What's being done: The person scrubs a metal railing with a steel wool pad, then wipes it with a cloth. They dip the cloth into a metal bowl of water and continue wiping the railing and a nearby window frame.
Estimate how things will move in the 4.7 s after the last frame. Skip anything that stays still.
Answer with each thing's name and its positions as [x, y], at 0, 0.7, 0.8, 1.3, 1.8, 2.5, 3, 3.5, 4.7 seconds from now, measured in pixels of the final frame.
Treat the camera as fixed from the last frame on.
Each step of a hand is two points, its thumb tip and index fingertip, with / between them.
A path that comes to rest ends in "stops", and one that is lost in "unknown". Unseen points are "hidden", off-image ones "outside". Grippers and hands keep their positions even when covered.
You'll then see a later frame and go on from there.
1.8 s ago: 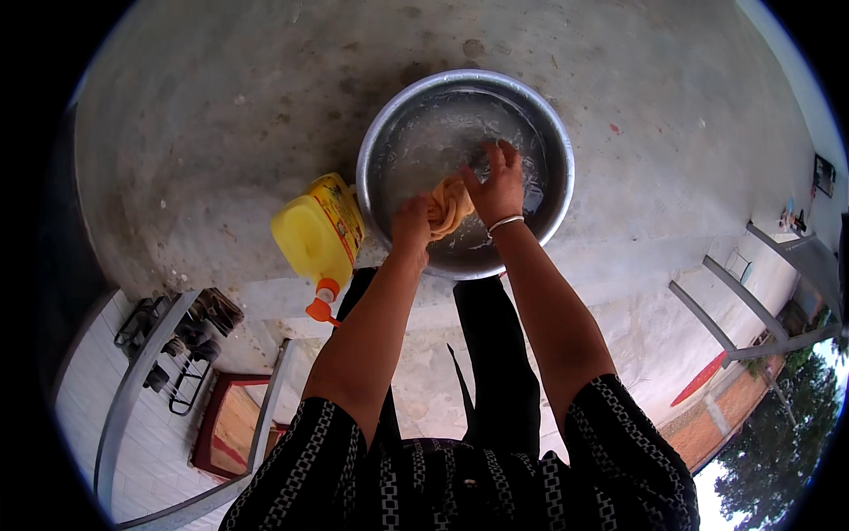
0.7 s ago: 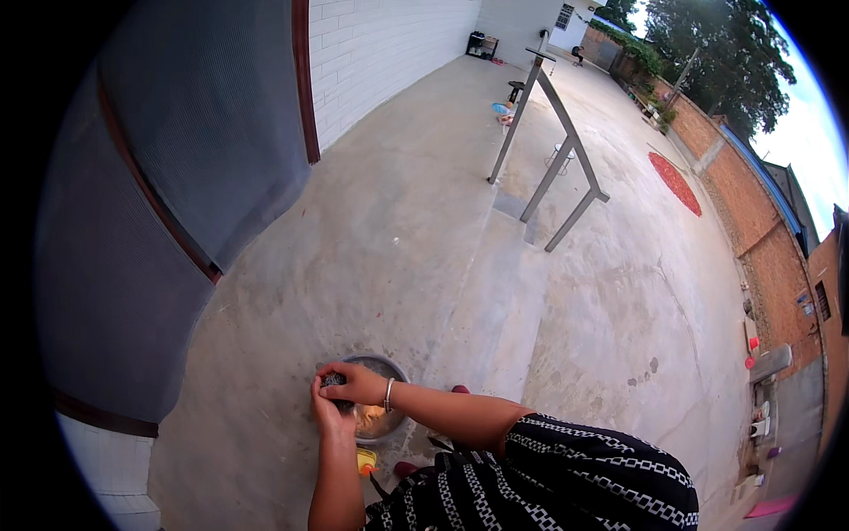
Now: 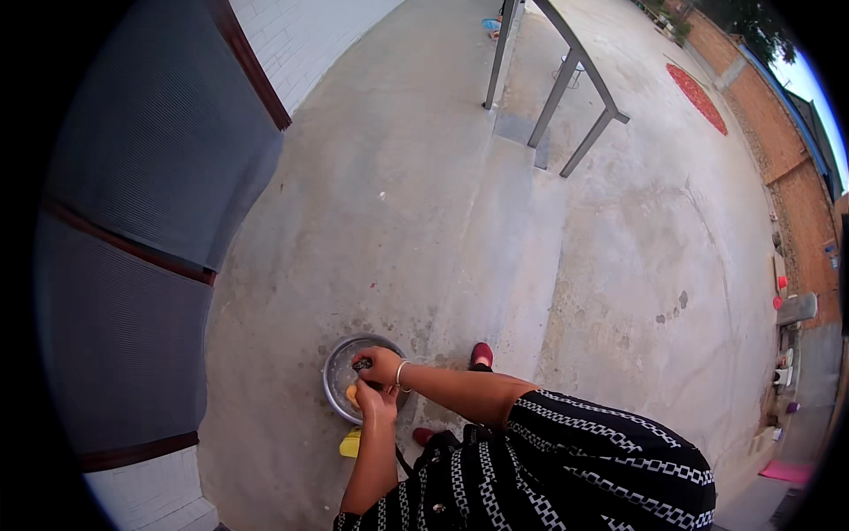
grey steel wool pad: [365, 370] [615, 180] [612, 160] [586, 31] outside outside outside outside outside
left hand: [358, 373]/[369, 368] [598, 193]/[600, 187] [604, 170]/[609, 171] [557, 23]/[561, 30] outside outside outside outside outside
right hand: [360, 374]/[353, 360] [610, 173]/[616, 168] [610, 154]/[613, 152] [581, 27]/[587, 28] outside outside outside outside outside

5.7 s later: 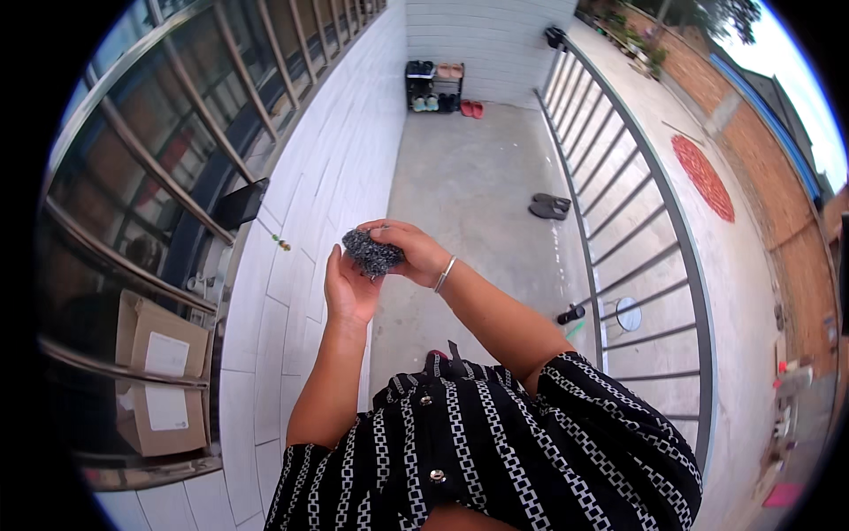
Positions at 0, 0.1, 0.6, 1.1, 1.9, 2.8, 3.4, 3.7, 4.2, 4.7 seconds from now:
grey steel wool pad: [371, 252] [419, 284] [610, 468] [653, 499] [648, 517] [649, 483] [635, 510] [628, 513] [645, 491] [653, 476]
left hand: [340, 248]/[364, 239] [409, 265]/[432, 260] [633, 444]/[636, 454] [652, 469]/[652, 473] [656, 478]/[657, 477] [656, 488]/[654, 486] stops
right hand: [380, 230]/[361, 231] [440, 270]/[419, 267] [639, 471]/[637, 458] [659, 491]/[663, 497] [651, 514]/[655, 513] [650, 487]/[651, 484] [640, 509]/[642, 507] [642, 505]/[644, 502] [648, 494]/[648, 491] [652, 482]/[651, 480]

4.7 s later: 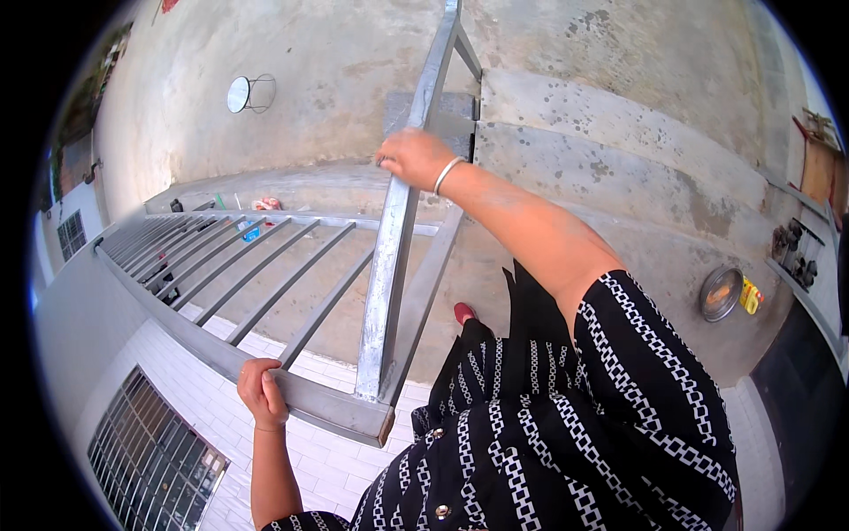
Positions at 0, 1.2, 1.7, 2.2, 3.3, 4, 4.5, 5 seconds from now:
grey steel wool pad: [383, 161] [560, 367] [681, 414] [723, 388] [712, 270] hidden hidden hidden
orange cloth: [718, 296] [718, 296] [718, 296] [718, 296] [720, 286] [781, 344] [782, 358] [789, 390]
left hand: [269, 373]/[278, 368] [245, 341]/[250, 327] [595, 388]/[597, 382] [730, 342]/[728, 336] [714, 298]/[711, 297] [778, 319]/[769, 326] [783, 362]/[777, 356] [786, 388]/[784, 385]
right hand: [379, 187]/[378, 184] [583, 378]/[556, 366] [697, 424]/[695, 414] [730, 390]/[727, 382] [715, 291]/[713, 291] [782, 357]/[784, 352] [780, 355]/[782, 348] [788, 379]/[798, 378]

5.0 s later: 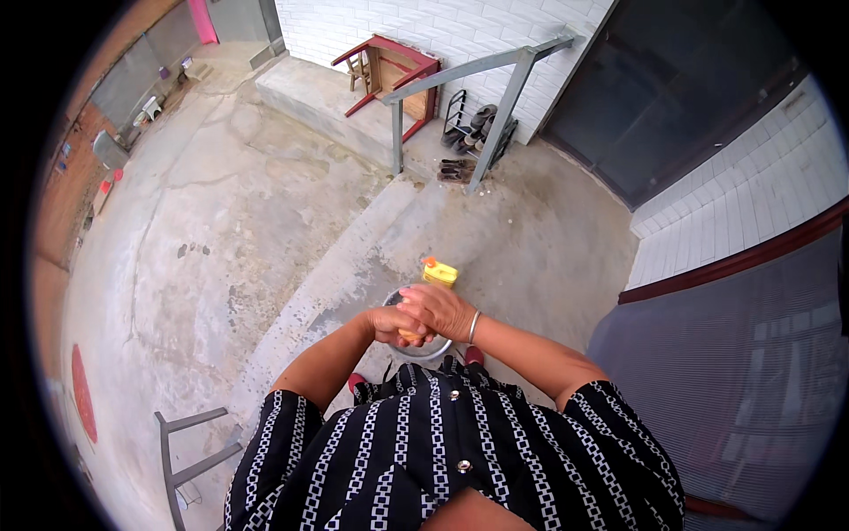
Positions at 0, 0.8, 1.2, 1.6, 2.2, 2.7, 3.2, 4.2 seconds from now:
orange cloth: [411, 333] hidden hidden [411, 325] [314, 494] outside outside outside
left hand: [424, 332]/[430, 330] [425, 311]/[423, 302] [427, 308]/[428, 293] [410, 324]/[408, 320] [306, 500]/[299, 483] outside outside unknown
right hand: [420, 319]/[402, 302] [425, 324]/[422, 319] [424, 324]/[422, 318] [411, 320]/[399, 304] [305, 490]/[293, 479] outside outside unknown

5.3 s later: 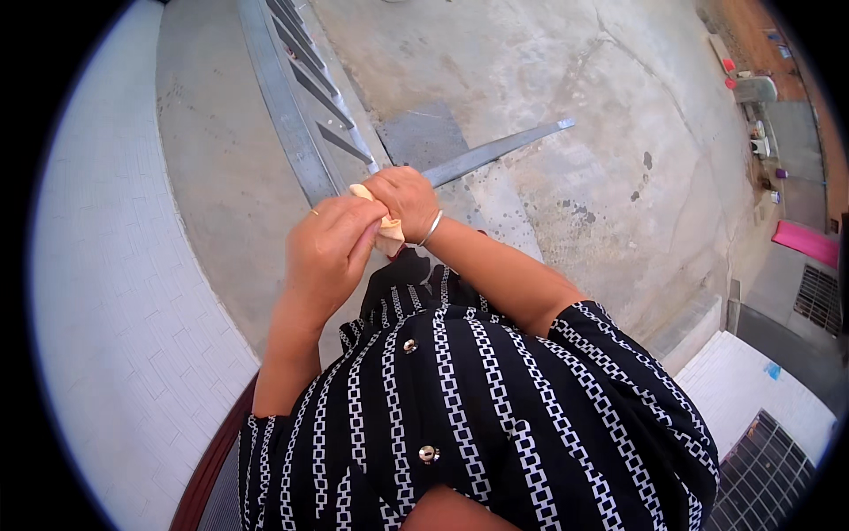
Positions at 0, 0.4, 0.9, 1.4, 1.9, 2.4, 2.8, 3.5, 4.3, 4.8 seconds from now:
orange cloth: [382, 223] [421, 181] [483, 151] [481, 137] [548, 121] [501, 138] [437, 154] [343, 181] [321, 163] [335, 207]
left hand: [374, 225]/[382, 209] [467, 215]/[474, 206] [483, 235]/[484, 229] [507, 160]/[515, 134] [558, 142]/[557, 132] [523, 164]/[518, 147] [463, 185]/[456, 165] [406, 216]/[419, 190] [358, 259]/[345, 215] [288, 236]/[272, 201]
right hand: [362, 210]/[367, 194] [411, 194]/[417, 162] [475, 152]/[475, 135] [483, 147]/[482, 132] [549, 127]/[548, 122] [498, 144]/[497, 136] [432, 161]/[430, 145] [354, 189]/[324, 175] [394, 26]/[180, 51] [441, 187]/[441, 154]

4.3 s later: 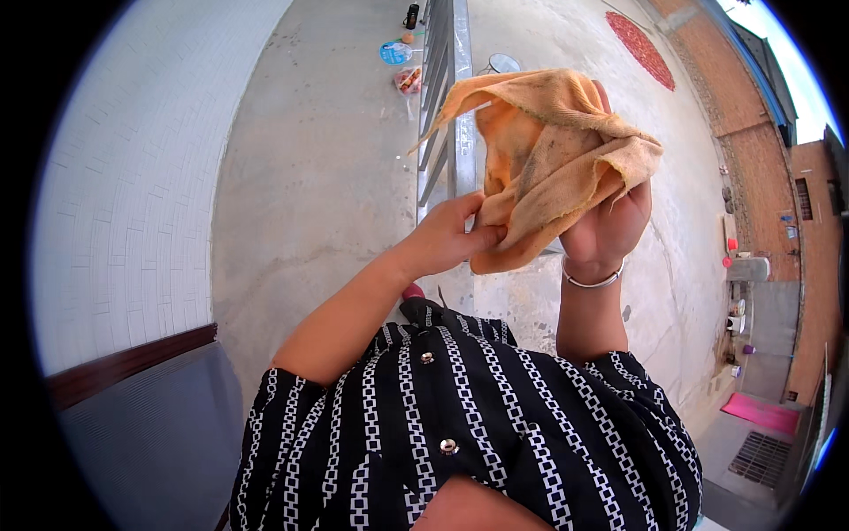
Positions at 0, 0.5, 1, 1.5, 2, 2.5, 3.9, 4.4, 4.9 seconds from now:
orange cloth: [550, 157] [463, 198] [455, 142] [463, 26] outside outside outside outside outside
left hand: [491, 225]/[488, 200] [419, 193]/[415, 165] [466, 178]/[474, 151] [458, 33]/[465, 27] outside outside outside outside outside
right hand: [635, 141]/[586, 85] [525, 229]/[529, 211] [459, 161]/[488, 151] [464, 36]/[471, 44] outside/[472, 5] outside outside outside outside

